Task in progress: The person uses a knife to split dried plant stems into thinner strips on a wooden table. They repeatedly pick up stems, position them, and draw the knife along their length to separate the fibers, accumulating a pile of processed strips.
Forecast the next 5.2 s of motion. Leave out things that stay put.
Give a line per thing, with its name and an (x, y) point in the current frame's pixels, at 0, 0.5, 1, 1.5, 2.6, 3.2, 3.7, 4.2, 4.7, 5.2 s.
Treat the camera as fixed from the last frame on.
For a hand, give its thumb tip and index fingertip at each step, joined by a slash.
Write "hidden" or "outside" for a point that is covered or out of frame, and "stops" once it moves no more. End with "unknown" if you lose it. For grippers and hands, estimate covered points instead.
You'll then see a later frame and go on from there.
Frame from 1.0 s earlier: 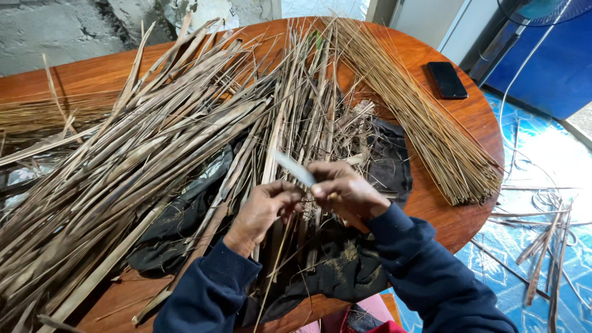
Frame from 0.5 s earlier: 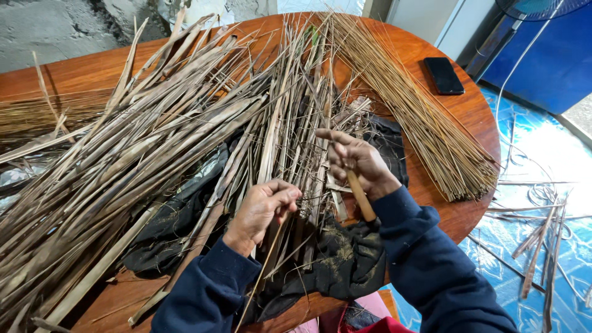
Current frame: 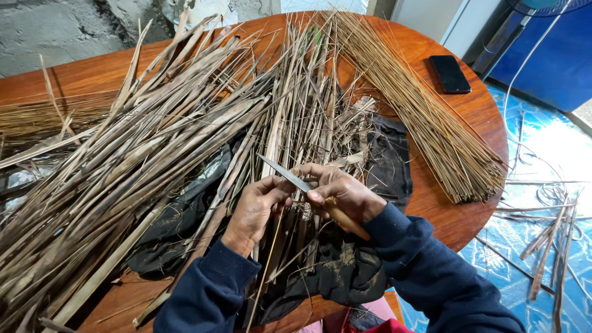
knife with wooden handle: (314, 194) (351, 172) (334, 175) (312, 197) (336, 180) (346, 167) (315, 194) (317, 195) (338, 171) (321, 193)
thin dried palm rib: (280, 220) (289, 242) (276, 221) (281, 225) (278, 224) (284, 234) (279, 217) (279, 223) (277, 242) (279, 216)
left hand: (289, 189)/(289, 190) (312, 206)/(308, 210) (286, 183)/(287, 185) (289, 191)/(288, 191) (289, 187)/(289, 189) (302, 199)/(300, 202) (287, 187)/(287, 187) (292, 192)/(292, 192) (296, 199)/(297, 202) (284, 185)/(288, 188)
right hand: (306, 198)/(290, 175) (339, 153)/(327, 134) (327, 167)/(316, 149) (307, 203)/(291, 176) (325, 167)/(306, 149) (337, 155)/(322, 135) (307, 194)/(290, 174) (308, 196)/(288, 171) (330, 160)/(314, 144) (313, 195)/(290, 168)

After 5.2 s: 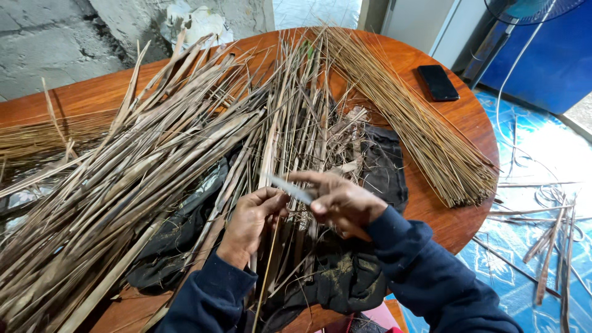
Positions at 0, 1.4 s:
knife with wooden handle: (316, 203) (319, 186)
thin dried palm rib: (277, 227) (252, 192)
left hand: (280, 195)/(284, 198) (275, 204)/(313, 205)
right hand: (309, 204)/(285, 179) (311, 180)/(305, 156)

